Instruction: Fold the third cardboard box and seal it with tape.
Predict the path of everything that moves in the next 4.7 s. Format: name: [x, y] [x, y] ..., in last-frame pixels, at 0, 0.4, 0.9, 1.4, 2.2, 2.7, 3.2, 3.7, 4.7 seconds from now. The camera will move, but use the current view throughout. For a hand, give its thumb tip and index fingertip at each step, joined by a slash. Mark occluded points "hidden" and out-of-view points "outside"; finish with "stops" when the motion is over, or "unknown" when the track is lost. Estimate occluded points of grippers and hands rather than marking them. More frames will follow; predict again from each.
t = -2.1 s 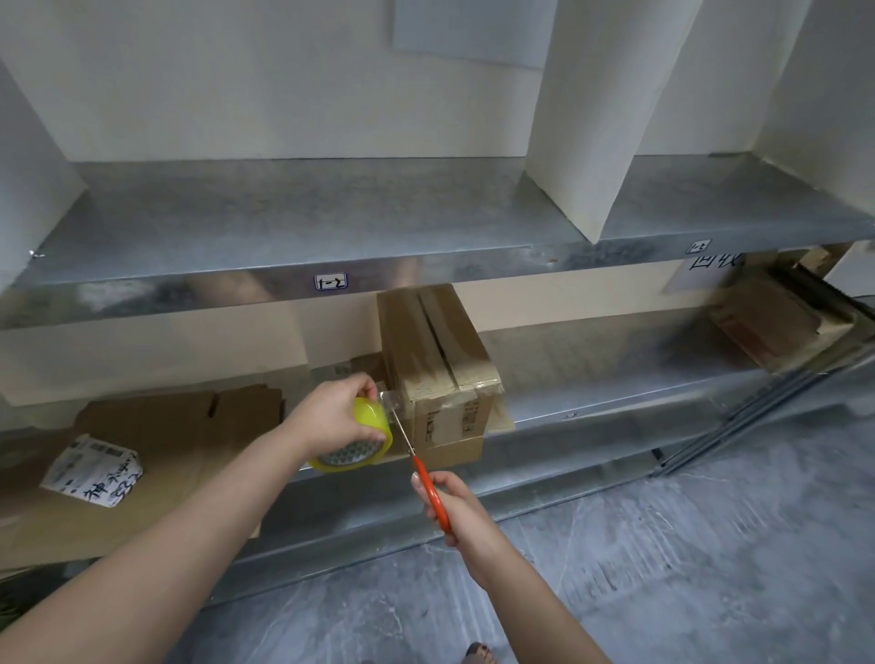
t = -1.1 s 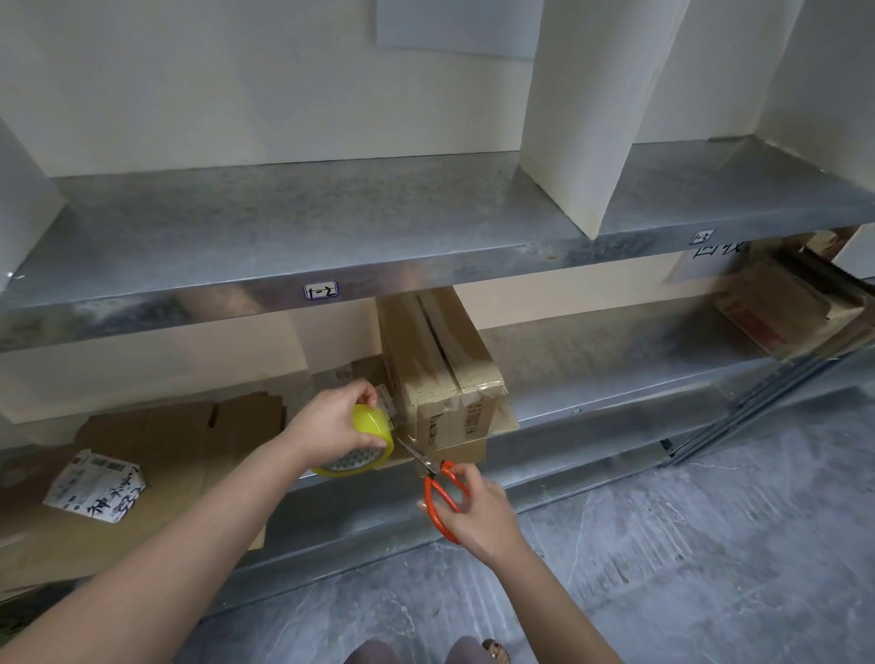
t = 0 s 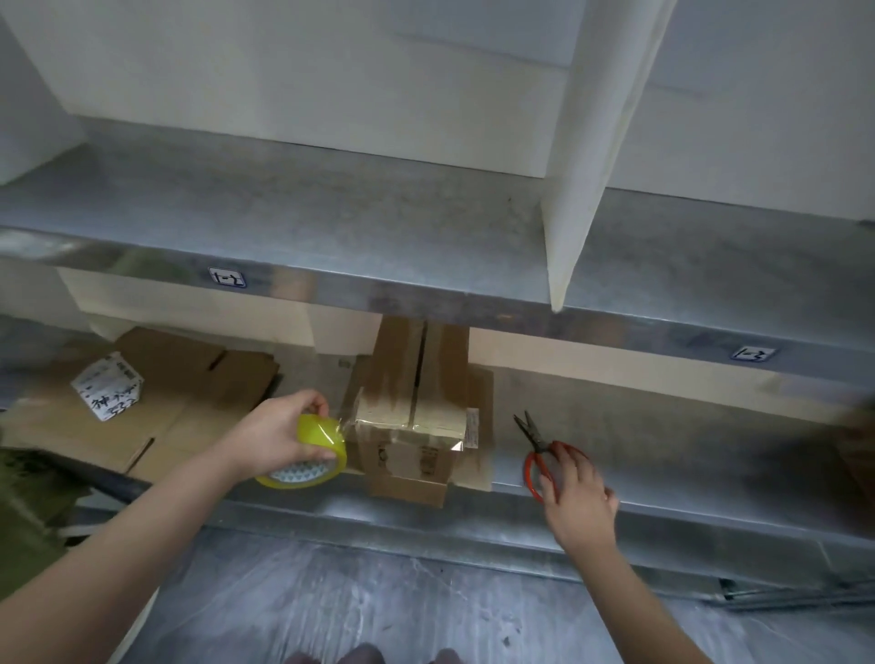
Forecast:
yellow tape roll: [304, 453] [284, 449] [296, 413] [266, 428] [209, 453] [201, 391] [218, 387] [221, 387] [227, 399]
left hand: [336, 458]/[325, 419] [325, 456]/[319, 413] [307, 435]/[317, 398] [294, 451]/[288, 410] [228, 493]/[241, 434] [237, 434]/[252, 383] [251, 432]/[270, 387] [254, 433]/[275, 387] [364, 450]/[358, 407]
right hand: [546, 473]/[559, 444] [423, 465]/[436, 418] [418, 469]/[432, 427] [342, 450]/[351, 411] [256, 452]/[255, 461] [257, 431]/[258, 440] [287, 430]/[290, 440] [288, 424]/[307, 415] [453, 467]/[458, 427]

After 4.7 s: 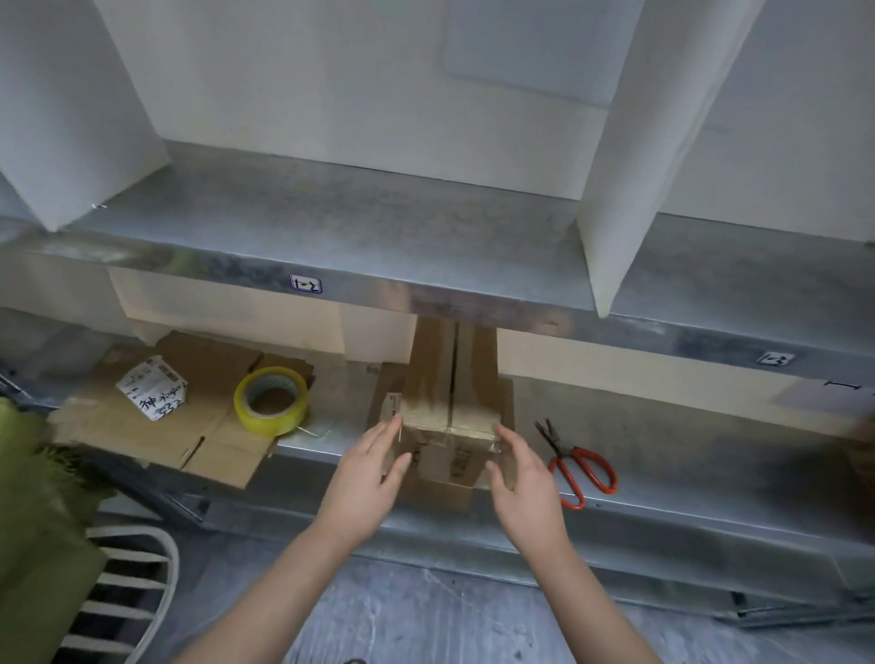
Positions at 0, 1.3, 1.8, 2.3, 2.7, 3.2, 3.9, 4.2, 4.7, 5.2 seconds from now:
narrow cardboard box with black print: [450, 405] [453, 412] [452, 410] [438, 436] [439, 469] [454, 412] [458, 417] [465, 420] [614, 463] outside
left hand: [408, 448]/[401, 408] [418, 424]/[422, 401] [432, 403]/[422, 372] [418, 424]/[383, 389] [405, 404]/[396, 372] [409, 443]/[403, 369] [427, 473]/[405, 436] [410, 472]/[388, 418] [457, 475]/[469, 420] [693, 563]/[705, 502]
right hand: [490, 465]/[493, 428] [490, 441]/[489, 421] [476, 421]/[489, 422] [471, 427]/[495, 420] [468, 451]/[501, 419] [502, 472]/[514, 390] [442, 497]/[479, 469] [450, 476]/[484, 460] [581, 545]/[617, 516] [864, 649]/outside

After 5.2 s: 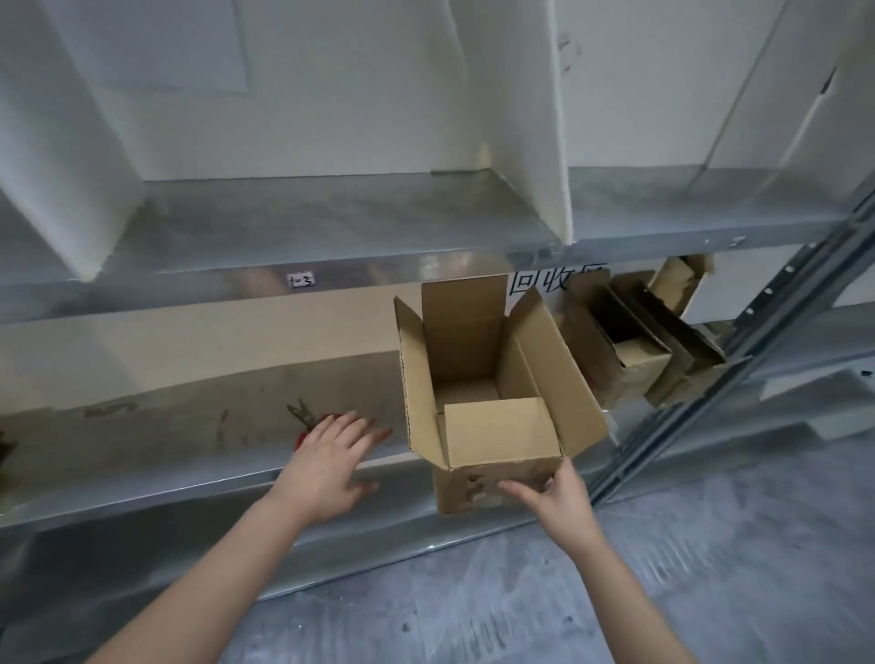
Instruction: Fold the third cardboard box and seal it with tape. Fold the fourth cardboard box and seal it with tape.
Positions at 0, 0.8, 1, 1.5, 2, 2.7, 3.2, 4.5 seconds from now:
narrow cardboard box with black print: [492, 400] [557, 388] [563, 381] [570, 359] stops
left hand: [381, 475]/[387, 420] [560, 414]/[533, 383] [568, 398]/[542, 376] [535, 404]/[529, 371] [381, 450]/[377, 402] outside outside outside
right hand: [497, 487]/[523, 451] [594, 411]/[618, 389] [595, 398]/[622, 384] [596, 405]/[616, 386] [423, 448]/[432, 403] outside outside outside

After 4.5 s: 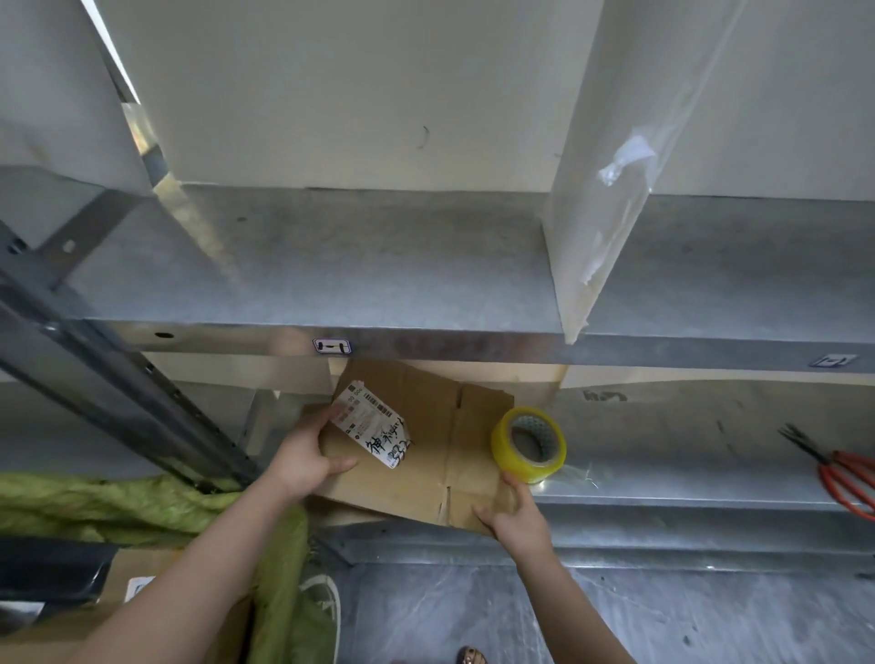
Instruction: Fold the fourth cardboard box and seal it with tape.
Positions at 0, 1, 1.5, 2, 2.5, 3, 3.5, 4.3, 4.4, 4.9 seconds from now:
cardboard box with handwritten white label: [417, 445] [561, 432] [690, 446] [732, 434] [743, 440] [744, 444] [742, 448] [740, 453] [731, 456] [750, 455]
left hand: [357, 464]/[344, 407] [516, 469]/[478, 403] [721, 486]/[658, 426] [780, 467]/[725, 417] [818, 447]/[742, 396] [797, 440]/[774, 405] [824, 461]/[766, 411] [772, 455]/[737, 412] [760, 448]/[729, 408] [774, 441]/[753, 395]
right hand: [475, 501]/[500, 470] [674, 490]/[703, 446] outside/[864, 434] outside outside outside outside/[869, 401] [855, 461]/[846, 425] [841, 447]/[835, 411] [869, 429]/[859, 391]

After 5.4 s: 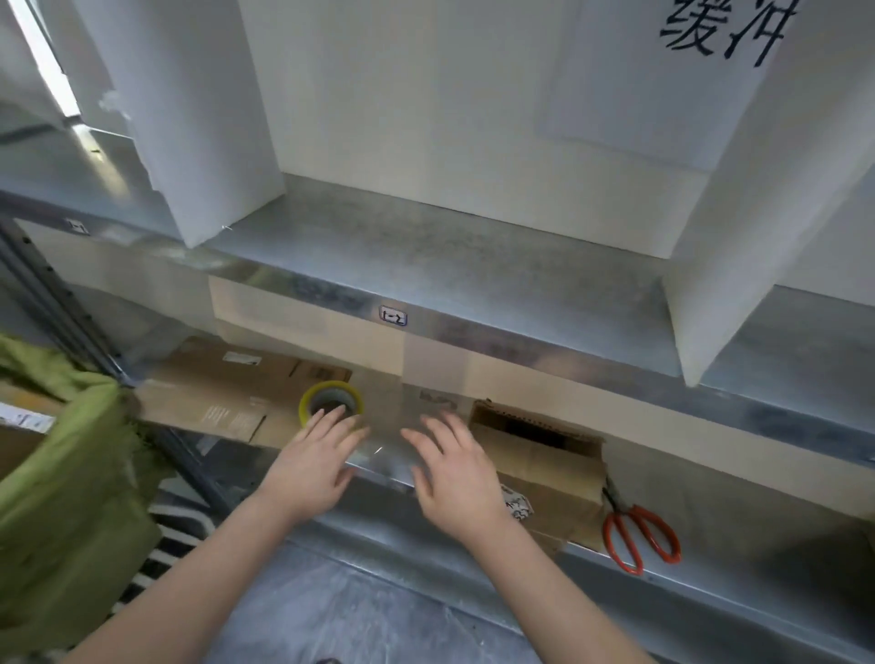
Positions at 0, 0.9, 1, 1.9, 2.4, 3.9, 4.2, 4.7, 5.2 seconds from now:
yellow tape roll: [331, 405] [331, 409] [331, 409] [317, 407] [355, 396] [547, 428] [561, 433] [551, 432] [553, 428]
left hand: [361, 463]/[370, 420] [320, 436]/[337, 410] [319, 435]/[332, 416] [315, 410]/[323, 388] [349, 414]/[365, 372] [562, 439]/[558, 399] [578, 452]/[578, 418] [557, 454]/[567, 415] [561, 454]/[574, 412]
right hand: [415, 466]/[408, 429] [387, 449]/[392, 448] [390, 449]/[392, 453] [376, 421]/[386, 414] [421, 427]/[434, 422] [605, 461]/[613, 473] [630, 472]/[635, 485] [593, 472]/[610, 468] [558, 492]/[588, 439]

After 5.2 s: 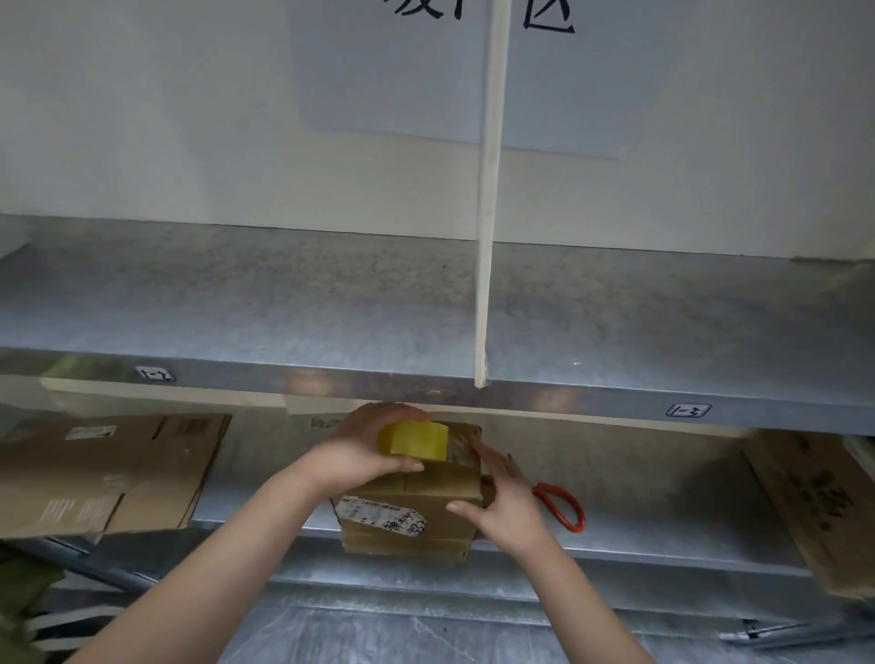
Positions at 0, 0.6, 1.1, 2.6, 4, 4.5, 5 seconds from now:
yellow tape roll: [414, 441] [374, 441] [346, 432] [248, 445] [256, 476] [258, 486] [245, 497]
red-handled scissors: [555, 502] [555, 502] [555, 502] [555, 502] [555, 502] [523, 502] [552, 497]
cardboard box with handwritten white label: [409, 496] [403, 499] [399, 499] [386, 502] [380, 494] stops
left hand: [427, 467]/[433, 418] [385, 462]/[384, 410] [350, 460]/[343, 409] [268, 471]/[267, 422] [270, 492]/[267, 457] [279, 492]/[266, 460] [275, 497]/[261, 461]
right hand: [445, 500]/[472, 434] [451, 504]/[467, 434] [435, 477]/[464, 428] [407, 485]/[442, 429] [422, 479]/[444, 436] [529, 520]/[531, 481] [565, 525]/[571, 504]

